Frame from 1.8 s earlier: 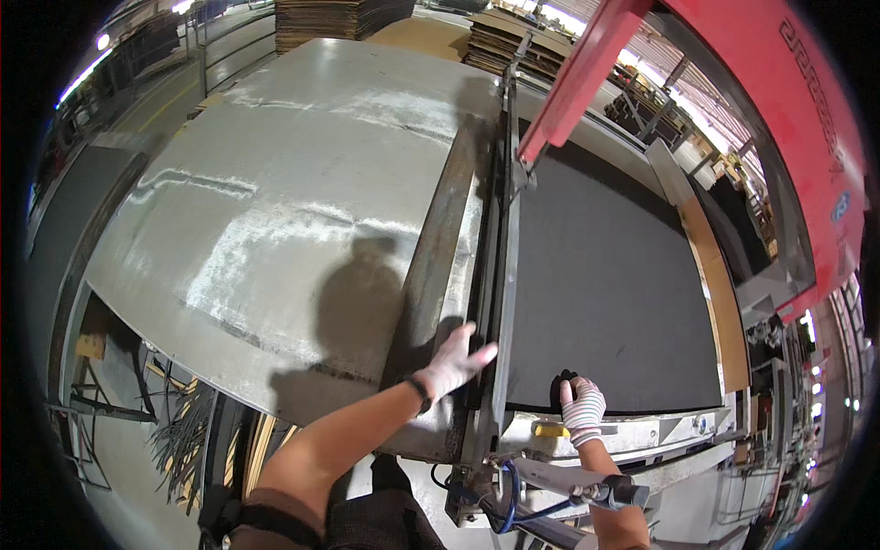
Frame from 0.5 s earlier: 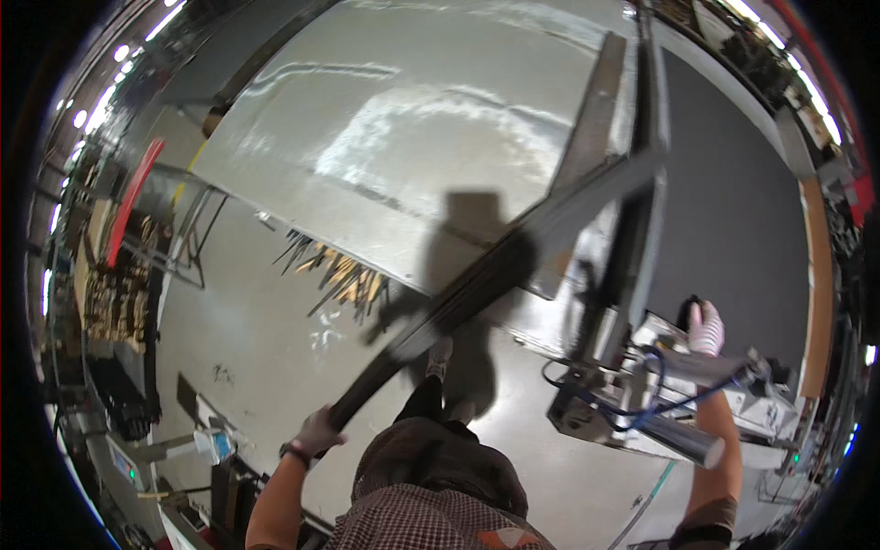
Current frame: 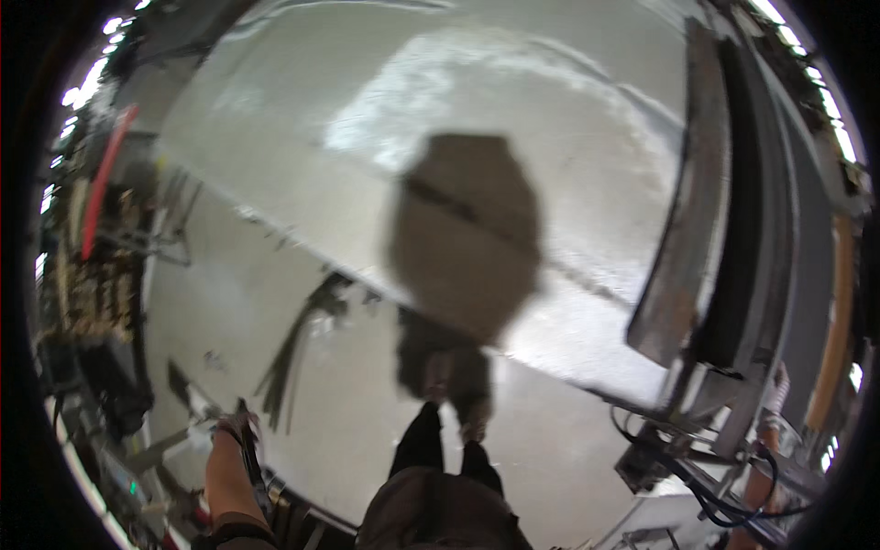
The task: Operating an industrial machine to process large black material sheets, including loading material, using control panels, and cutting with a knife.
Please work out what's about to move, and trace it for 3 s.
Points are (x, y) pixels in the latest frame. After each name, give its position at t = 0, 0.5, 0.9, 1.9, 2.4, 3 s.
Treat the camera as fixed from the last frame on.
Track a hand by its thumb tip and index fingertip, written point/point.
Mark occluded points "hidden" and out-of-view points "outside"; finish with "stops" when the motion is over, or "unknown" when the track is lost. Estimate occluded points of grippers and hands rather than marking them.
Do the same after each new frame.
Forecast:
long rusty steel bar: (692, 192) (692, 192) (698, 143) (714, 231) hidden hidden
left hand: (247, 411)/(232, 407) (499, 462)/(482, 461) (612, 338)/(636, 309) (685, 323)/(680, 308) (577, 516)/(573, 510) (599, 545)/(595, 540)
right hand: (768, 371)/(774, 359) (743, 370)/(743, 376) (733, 366)/(733, 370) (745, 360)/(741, 361) (472, 546)/(466, 542) outside

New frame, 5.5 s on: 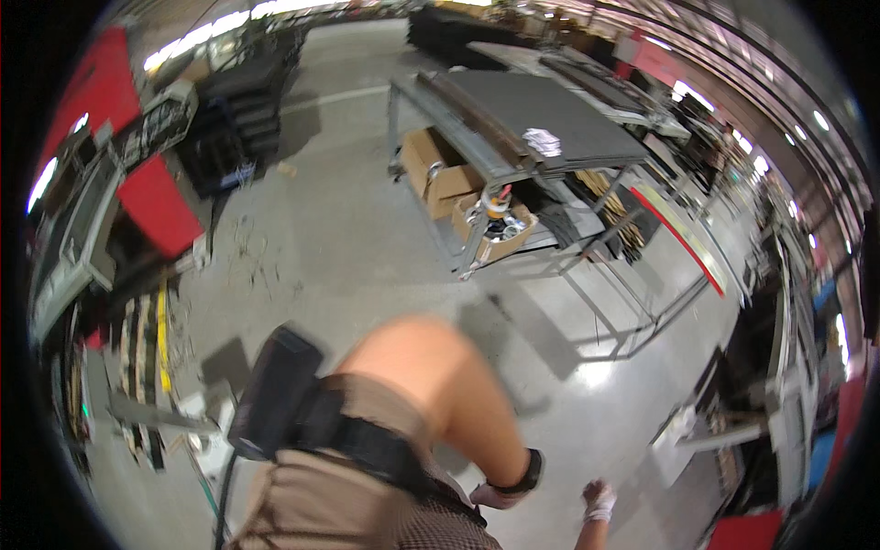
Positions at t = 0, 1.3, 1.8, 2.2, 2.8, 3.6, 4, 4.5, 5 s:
small stack of red-printed paper labels: (542, 137) (522, 123) (522, 107) (523, 109) (524, 114) (476, 143) (467, 155) stops
thick stack of red-printed paper labels: (543, 144) (543, 144) (543, 144) (543, 144) (543, 144) (521, 159) (525, 162) (531, 164) (519, 175)
left hand: (470, 486)/(473, 477) (509, 149)/(493, 141) (515, 142)/(509, 131) (516, 141)/(515, 127) (520, 129)/(520, 127) (479, 145)/(470, 133) (532, 152)/(512, 149) (534, 141)/(514, 147) (537, 146)/(529, 146)
right hand: (603, 486)/(598, 490) (522, 144)/(524, 142) (519, 151)/(523, 144) (520, 149)/(524, 144) (520, 144)/(526, 135) (528, 146)/(512, 139) (530, 147)/(515, 143) (540, 151)/(527, 146) (536, 144)/(528, 132)

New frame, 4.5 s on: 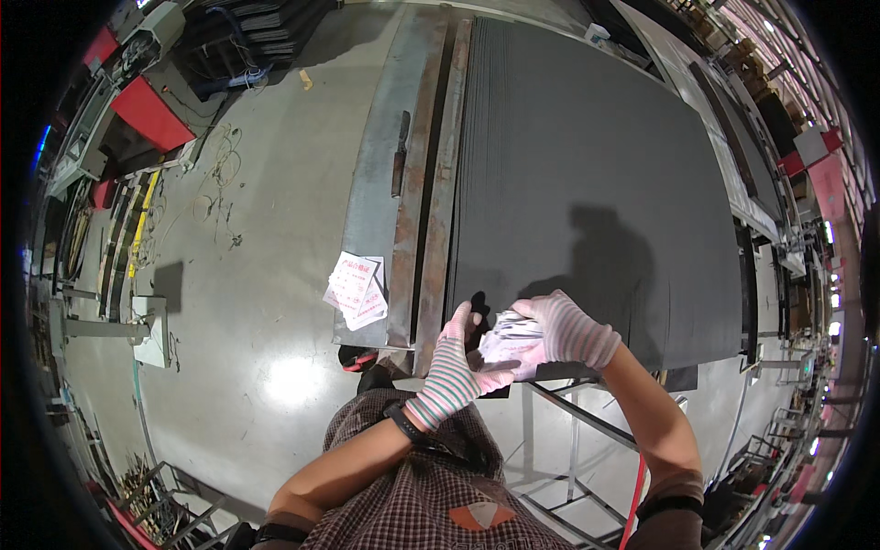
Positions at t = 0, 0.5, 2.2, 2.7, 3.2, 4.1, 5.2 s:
thick stack of red-printed paper labels: (510, 344) (499, 340) (377, 371) outside outside outside outside
left hand: (512, 351)/(481, 309) (503, 373)/(503, 341) (335, 361)/(403, 346) outside outside outside outside
right hand: (526, 360)/(519, 318) (513, 357)/(522, 315) (413, 425)/(432, 405) outside outside outside outside/(179, 549)

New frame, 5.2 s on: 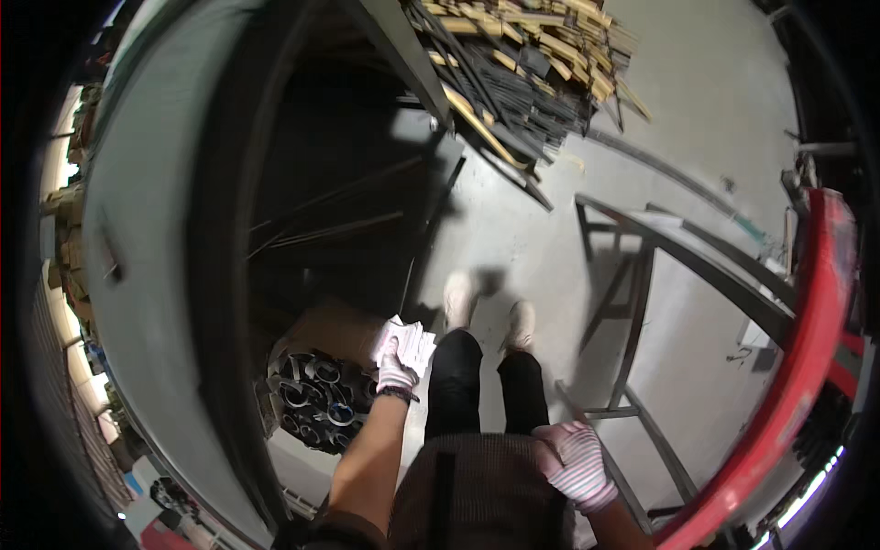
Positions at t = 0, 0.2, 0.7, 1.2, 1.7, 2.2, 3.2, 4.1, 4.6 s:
thick stack of red-printed paper labels: (404, 345) (373, 310) (332, 262) stops
bundle of thin tan strips: (330, 223) (330, 223) (330, 223) (330, 223) (340, 235) (460, 295) (689, 139) hidden hidden
left hand: (391, 336)/(407, 326) (358, 303)/(371, 299) (319, 260)/(325, 263) (318, 157)/(294, 145) (370, 236)/(372, 204) (578, 396)/(570, 396) (797, 247)/(792, 164) (395, 504)/(413, 488) outside
right hand: (534, 455)/(537, 444) (551, 403)/(551, 392) (529, 361)/(526, 358) (532, 338)/(531, 335) (520, 326)/(519, 324) (595, 333)/(531, 349) (607, 539)/(635, 501) (585, 432)/(578, 397) (562, 522)/(568, 507)

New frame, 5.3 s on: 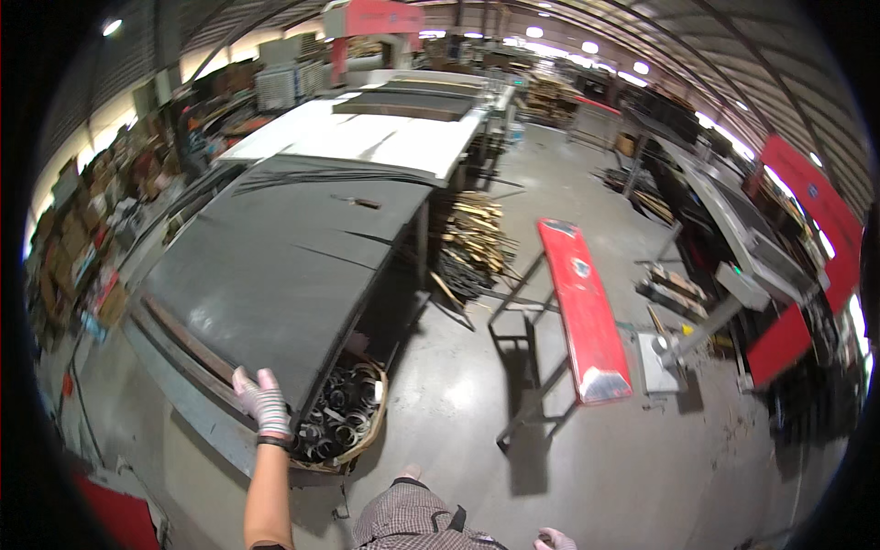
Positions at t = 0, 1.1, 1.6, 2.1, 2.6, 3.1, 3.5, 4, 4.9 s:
left hand: (269, 375)/(254, 372) (620, 513)/(616, 521) unknown
right hand: (537, 545)/(542, 533) outside outside unknown

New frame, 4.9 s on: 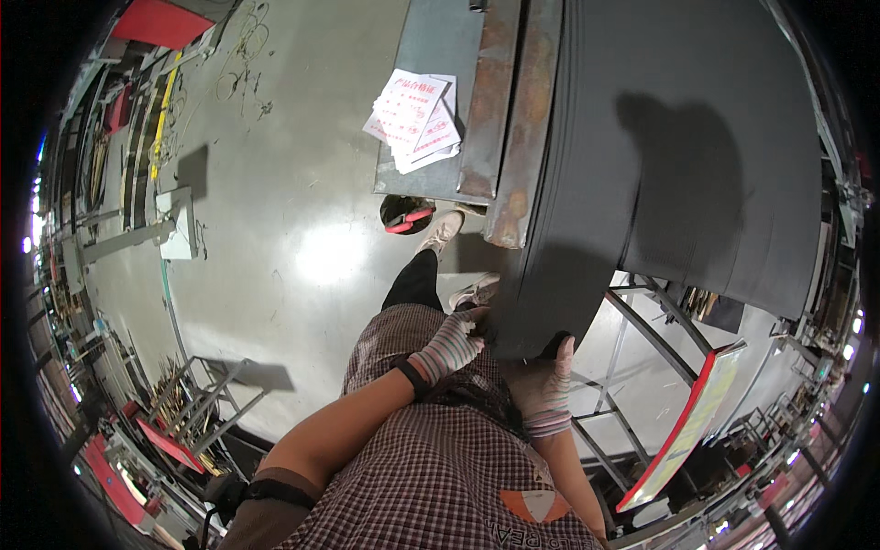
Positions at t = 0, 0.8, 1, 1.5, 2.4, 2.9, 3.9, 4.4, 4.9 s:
stack of cut black foam strips: (591, 158) (585, 177) (609, 170) (648, 193) (646, 174) (659, 175) (657, 174) (666, 147) (648, 77)
left hand: (481, 343)/(496, 315) (491, 340)/(503, 321) (489, 298)/(508, 283) (509, 331)/(490, 282) (515, 301)/(520, 281) (526, 275)/(509, 256) (507, 309)/(493, 287) (505, 282)/(497, 261) (479, 293)/(480, 276)
right hand: (577, 343)/(535, 313) (580, 369)/(546, 336) (586, 350)/(583, 324) (559, 338)/(545, 315) (576, 295)/(580, 260) (538, 361)/(534, 328) (562, 314)/(561, 294) (582, 314)/(551, 285) (575, 247)/(544, 233)

